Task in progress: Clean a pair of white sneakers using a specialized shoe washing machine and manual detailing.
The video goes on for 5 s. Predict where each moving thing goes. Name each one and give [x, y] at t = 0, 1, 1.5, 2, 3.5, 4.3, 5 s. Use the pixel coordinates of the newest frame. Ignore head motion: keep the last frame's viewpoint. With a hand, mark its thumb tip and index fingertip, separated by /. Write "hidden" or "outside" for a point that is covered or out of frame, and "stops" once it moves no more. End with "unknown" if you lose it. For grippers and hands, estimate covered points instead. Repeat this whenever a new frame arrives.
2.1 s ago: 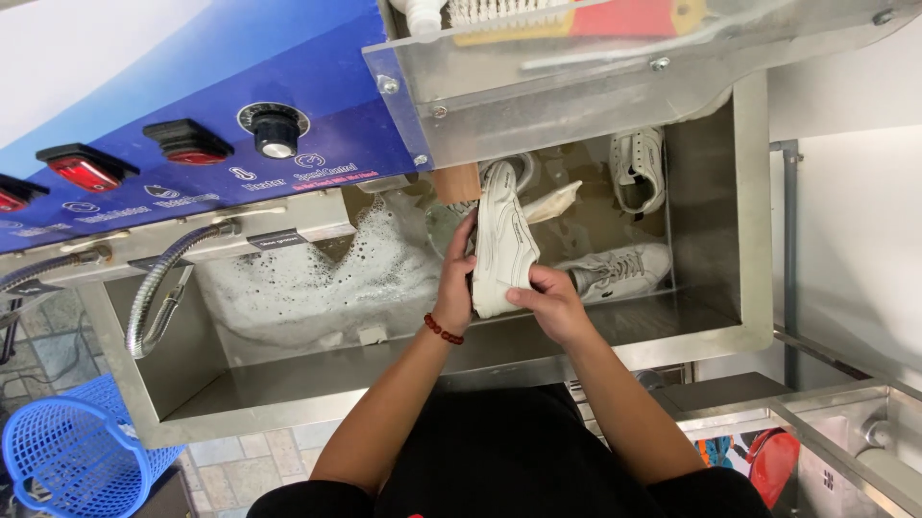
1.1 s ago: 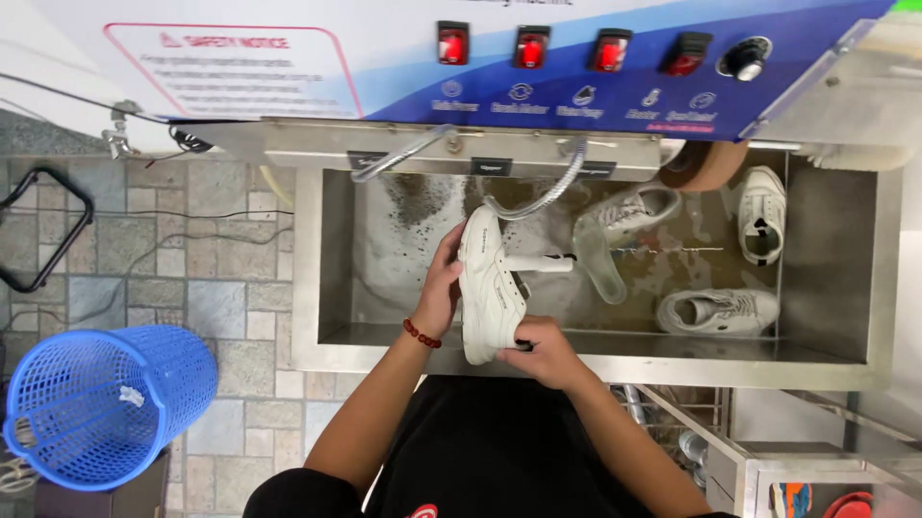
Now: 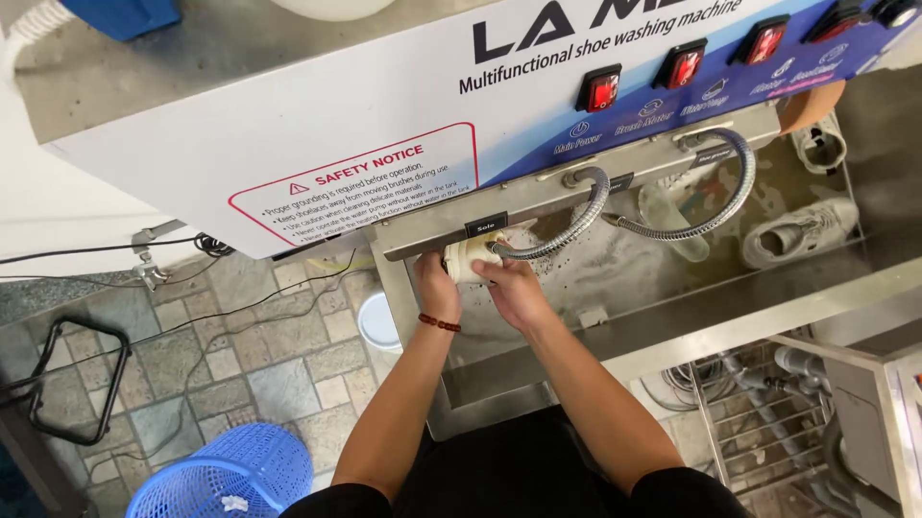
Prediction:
left hand: [439, 251]/[447, 243] [446, 227]/[446, 220] [449, 241]/[456, 231] [448, 247]/[454, 237] [417, 213]/[434, 203] [430, 212]/[444, 206] [433, 195]/[452, 186]
right hand: [476, 263]/[475, 234] [497, 239]/[494, 229] [501, 239]/[498, 229] [506, 256]/[504, 253] [488, 235]/[476, 242] [502, 233]/[487, 234] [493, 244]/[490, 241]

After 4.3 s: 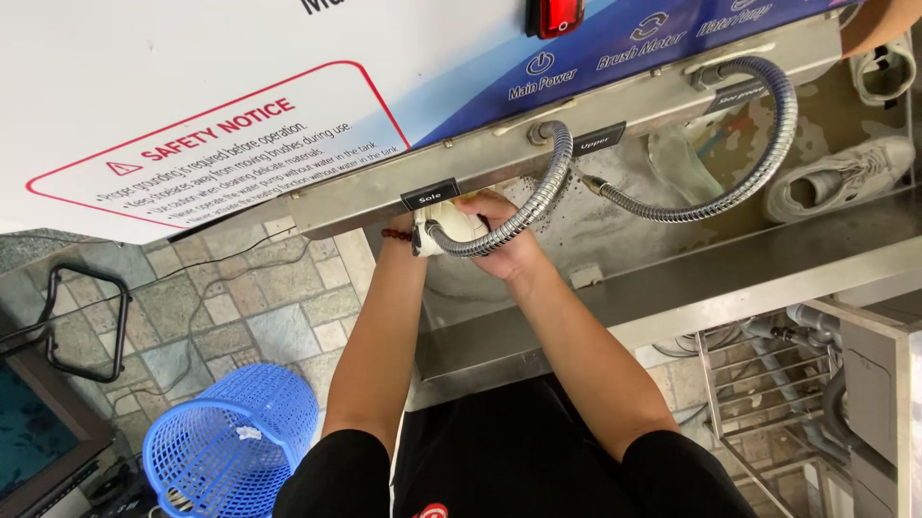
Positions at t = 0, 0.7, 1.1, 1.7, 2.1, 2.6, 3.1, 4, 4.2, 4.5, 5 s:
white sneaker: [451, 224] [434, 223] [428, 223] [460, 242] [459, 222] [462, 243] [459, 236] [442, 251] [436, 252] [444, 250] [443, 251]
left hand: [402, 165]/[417, 157] [392, 152]/[415, 139] [394, 157]/[418, 146] [417, 185]/[429, 183] [419, 172]/[429, 174] [423, 183]/[439, 180] [426, 173]/[442, 179] [411, 211]/[415, 197] [407, 218]/[406, 212] [416, 212]/[412, 207] [410, 207]/[415, 194]
right hand: [465, 201]/[450, 203] [455, 215]/[452, 211] [451, 205]/[448, 207] [479, 243]/[464, 222] [481, 219]/[469, 199] [473, 268]/[461, 238] [471, 263]/[462, 232] [518, 175]/[495, 162] [497, 185]/[481, 183] [495, 182]/[484, 184] [494, 179]/[479, 175]

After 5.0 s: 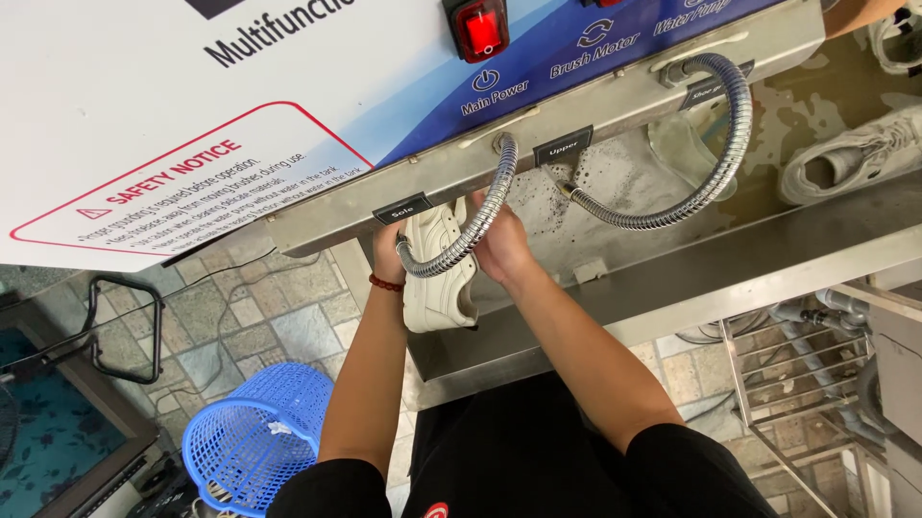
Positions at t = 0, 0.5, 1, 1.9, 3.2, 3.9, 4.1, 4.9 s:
white sneaker: [438, 265] [441, 255] [442, 252] [435, 266] [453, 263] [458, 254] [460, 253] [446, 264]
left hand: [404, 223]/[409, 209] [407, 206]/[420, 204] [418, 192]/[434, 189] [423, 259]/[405, 235] [425, 241]/[400, 228] [437, 238]/[419, 236] [422, 249]/[428, 245] [425, 274]/[406, 269]
right hand: [482, 193]/[468, 188] [490, 186]/[469, 188] [490, 195]/[474, 186] [487, 179]/[455, 188] [499, 173]/[450, 177] [505, 172]/[470, 171] [508, 170]/[471, 170] [474, 171]/[445, 175]

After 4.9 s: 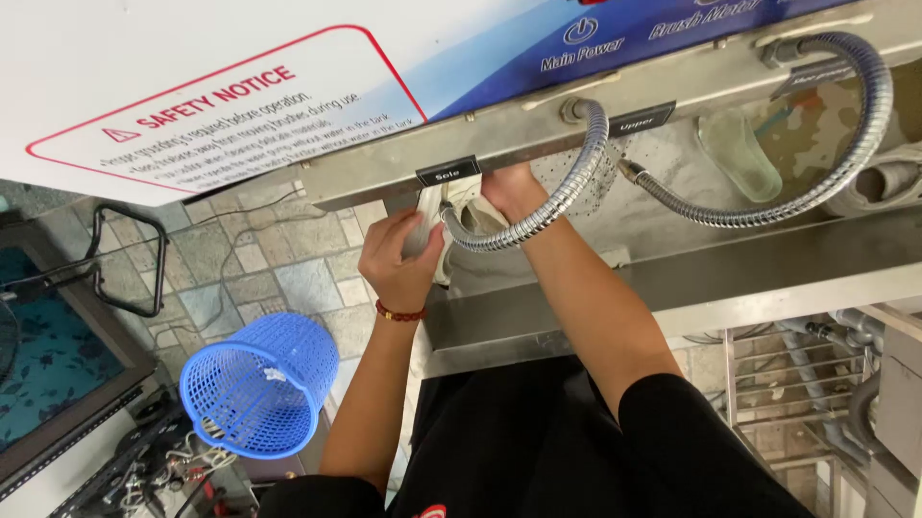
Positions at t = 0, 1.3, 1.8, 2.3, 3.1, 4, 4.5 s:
white sneaker: [460, 219] [494, 204] [494, 200] [477, 216] [476, 217] [480, 194] [476, 178]
left hand: [437, 225]/[418, 216] [481, 167]/[460, 173] [488, 159]/[467, 170] [474, 192]/[472, 170] [464, 201]/[468, 175] [443, 164]/[453, 153] [437, 157]/[451, 153]
right hand: [499, 122]/[466, 123] [536, 116]/[506, 107] [532, 121]/[498, 117] [504, 122]/[488, 122] [479, 151]/[466, 153] [495, 132]/[466, 133] [514, 147]/[480, 140]

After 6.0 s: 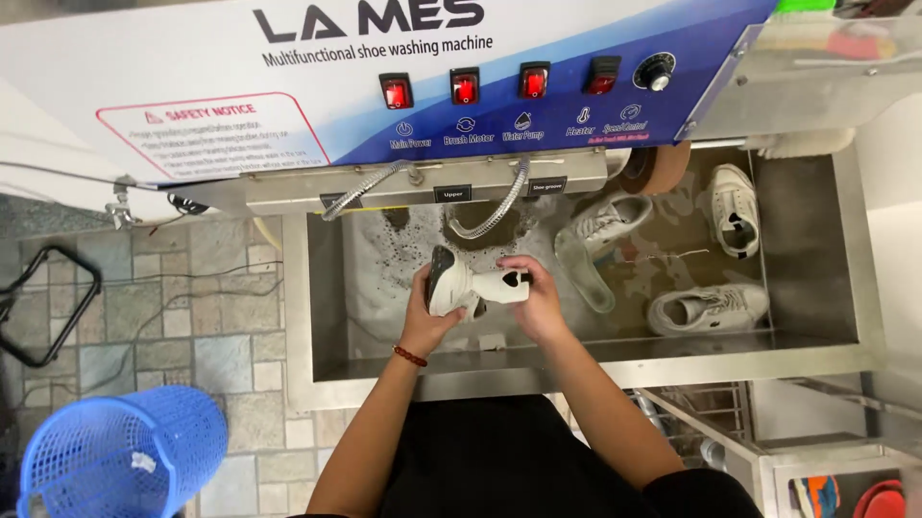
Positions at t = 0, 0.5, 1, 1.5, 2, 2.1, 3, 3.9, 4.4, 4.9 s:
white sneaker: [461, 285] [464, 258] [456, 254] [468, 255] [461, 247] [461, 247] [463, 249] [460, 246] [465, 249] [464, 263]
left hand: [464, 310]/[438, 264] [489, 310]/[423, 258] [450, 230]/[456, 227] [456, 227]/[458, 222] [449, 214]/[444, 203] [442, 206]/[443, 197] [445, 217]/[447, 213] [435, 220]/[439, 210] [437, 215]/[441, 208] [460, 245]/[455, 246]
right hand: [506, 281]/[504, 264] [481, 230]/[472, 231] [472, 226]/[470, 219] [473, 229]/[472, 228] [468, 216]/[470, 205] [474, 216]/[474, 209] [479, 222]/[482, 206] [476, 221]/[479, 210] [480, 215]/[481, 205] [474, 250]/[476, 232]

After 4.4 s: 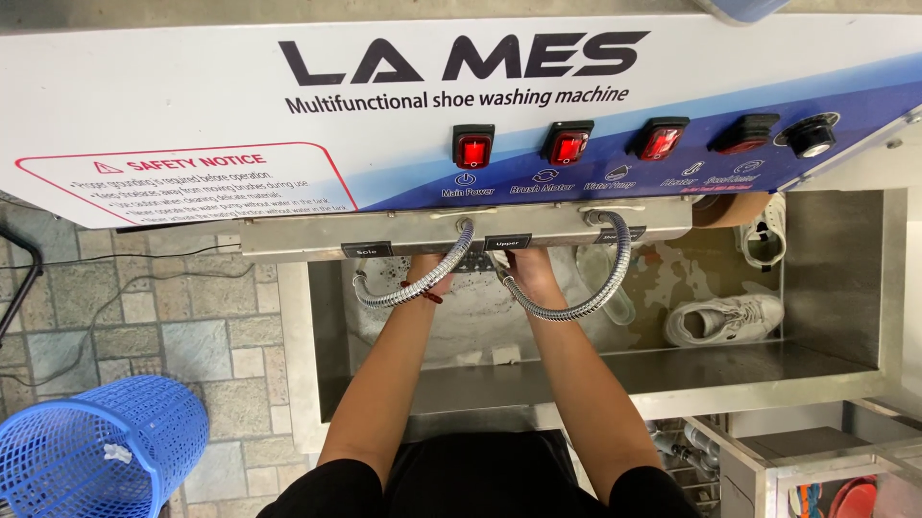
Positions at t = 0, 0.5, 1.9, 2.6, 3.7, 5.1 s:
white sneaker: [478, 268] [479, 288] [499, 266] [490, 281] [460, 338] [447, 314]
left hand: [445, 225]/[449, 213] [473, 264]/[467, 264] [446, 221]/[461, 212] [464, 259]/[461, 250] [452, 336]/[451, 333] [433, 315]/[440, 309]
right hand: [499, 233]/[499, 218] [493, 278]/[494, 254] [517, 268]/[498, 271] [519, 303]/[513, 287] [529, 329]/[516, 322] [531, 292]/[529, 300]

